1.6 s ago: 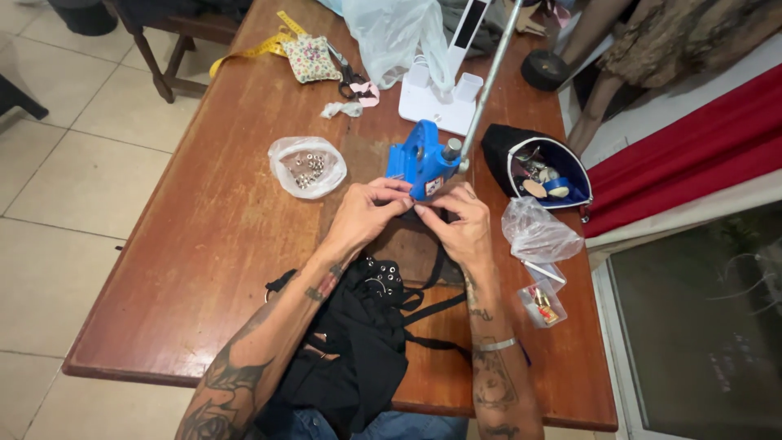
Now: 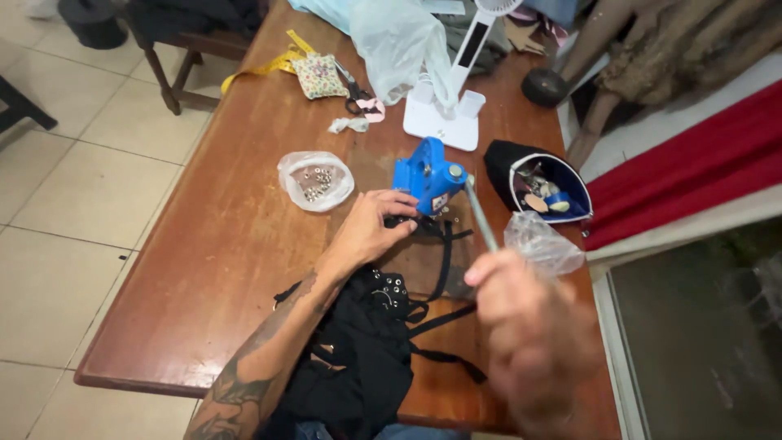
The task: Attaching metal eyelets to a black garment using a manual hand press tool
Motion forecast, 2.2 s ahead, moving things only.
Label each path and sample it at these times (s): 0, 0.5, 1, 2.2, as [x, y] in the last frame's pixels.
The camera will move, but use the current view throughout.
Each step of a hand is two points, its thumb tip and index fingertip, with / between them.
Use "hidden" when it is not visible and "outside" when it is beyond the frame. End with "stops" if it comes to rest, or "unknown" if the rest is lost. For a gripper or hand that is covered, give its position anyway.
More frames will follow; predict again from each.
metal lever of the blue hand press: [485, 230] [467, 267] [503, 91] [498, 98]
left hand: [416, 224]/[420, 219] [419, 225]/[420, 218] [417, 228]/[427, 213] [418, 206]/[413, 221]
right hand: [547, 341]/[511, 352] [448, 369]/[452, 363] outside [437, 212]/[433, 212]

